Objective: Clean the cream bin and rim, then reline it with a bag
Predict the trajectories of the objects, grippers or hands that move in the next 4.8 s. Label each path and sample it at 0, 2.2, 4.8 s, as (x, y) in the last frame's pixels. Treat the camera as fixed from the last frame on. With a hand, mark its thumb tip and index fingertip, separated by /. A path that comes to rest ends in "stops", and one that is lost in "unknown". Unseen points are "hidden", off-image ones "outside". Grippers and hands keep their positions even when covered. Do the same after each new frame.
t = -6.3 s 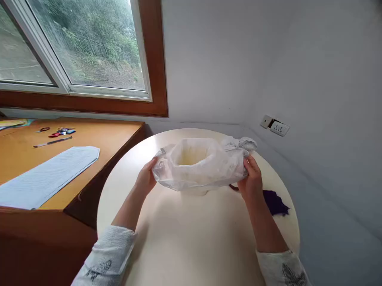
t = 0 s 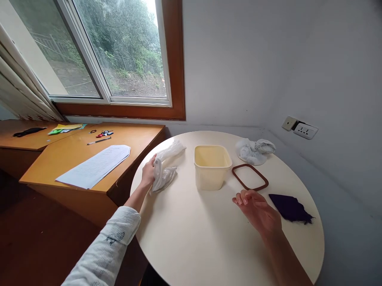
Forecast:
white plastic liner bag: (254, 151) (254, 151) (246, 148)
left hand: (162, 165)/(158, 156) (199, 164)/(202, 162) unknown
right hand: (254, 201)/(248, 199) (221, 184)/(221, 171) (246, 145)/(249, 146)

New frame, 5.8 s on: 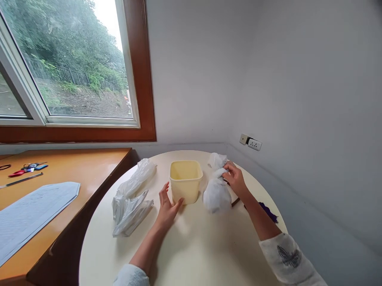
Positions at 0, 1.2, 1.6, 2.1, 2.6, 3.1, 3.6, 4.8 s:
white plastic liner bag: (217, 189) (204, 227) (201, 226) stops
left hand: (181, 197)/(169, 183) (197, 211)/(196, 208) (196, 205)/(195, 207) (193, 206)/(193, 205) (195, 206)/(194, 204) (196, 206)/(196, 207) (192, 203)/(191, 206) (189, 202)/(188, 207)
right hand: (224, 173)/(227, 175) (200, 208)/(200, 203) (202, 209)/(199, 202) (201, 205)/(202, 202) (201, 204)/(199, 205) (198, 209)/(198, 207) (199, 211)/(199, 212) (202, 214)/(203, 210)

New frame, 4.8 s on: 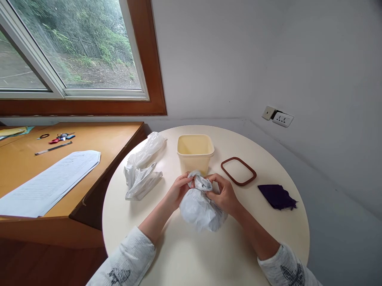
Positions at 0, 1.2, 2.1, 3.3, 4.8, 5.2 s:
white plastic liner bag: (202, 204) (207, 195) (207, 195) (206, 203) (212, 191) (213, 192)
left hand: (193, 177)/(192, 182) (193, 183)/(188, 186) (189, 180)/(190, 180) (193, 187)/(205, 175) (201, 185)/(207, 178) (197, 179)/(204, 179)
right hand: (207, 190)/(208, 187) (225, 176)/(222, 169) (232, 170)/(229, 171) (205, 188)/(208, 194) (223, 170)/(220, 174) (225, 170)/(222, 171)

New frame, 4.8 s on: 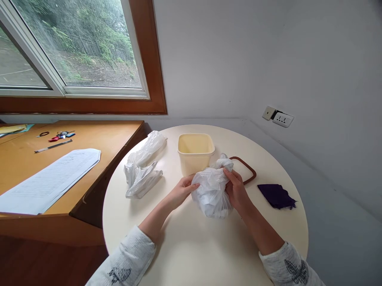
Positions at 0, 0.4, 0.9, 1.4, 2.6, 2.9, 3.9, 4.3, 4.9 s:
white plastic liner bag: (213, 189) (213, 191) (215, 192) (234, 118) (190, 136) (189, 139) (189, 144) (188, 138) (188, 136)
left hand: (201, 183)/(207, 177) (197, 177)/(204, 178) (192, 172)/(198, 173) (193, 177)/(199, 181) (190, 174)/(194, 183) stops
right hand: (224, 168)/(220, 172) (225, 169)/(222, 170) (235, 172)/(233, 175) (271, 74)/(260, 81) (187, 113)/(193, 125) (184, 135)/(190, 140) (187, 136)/(191, 137) (188, 128)/(193, 126) (191, 123)/(198, 121)

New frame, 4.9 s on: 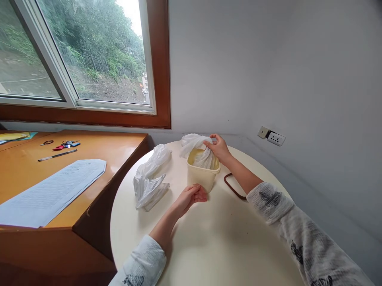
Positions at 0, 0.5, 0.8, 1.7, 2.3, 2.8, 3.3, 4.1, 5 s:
white plastic liner bag: (200, 151) (198, 148) (203, 152) (208, 158) (209, 156) (208, 145) (215, 146) (225, 137) (226, 172)
cream plastic bin: (202, 172) (202, 172) (202, 175) (212, 181) stops
left hand: (201, 185)/(204, 194) (199, 182)/(201, 189) (198, 182)/(200, 187) (192, 179)/(195, 176) (205, 165)/(199, 148) (205, 136)/(203, 138) (202, 132)/(203, 130) (194, 130)/(202, 128) (210, 140)/(206, 138)
right hand: (204, 140)/(208, 139) (212, 136)/(208, 139) (213, 139)/(209, 139) (224, 149)/(222, 155) (226, 142)/(222, 141) (229, 139)/(229, 137) (226, 145)/(226, 141) unknown

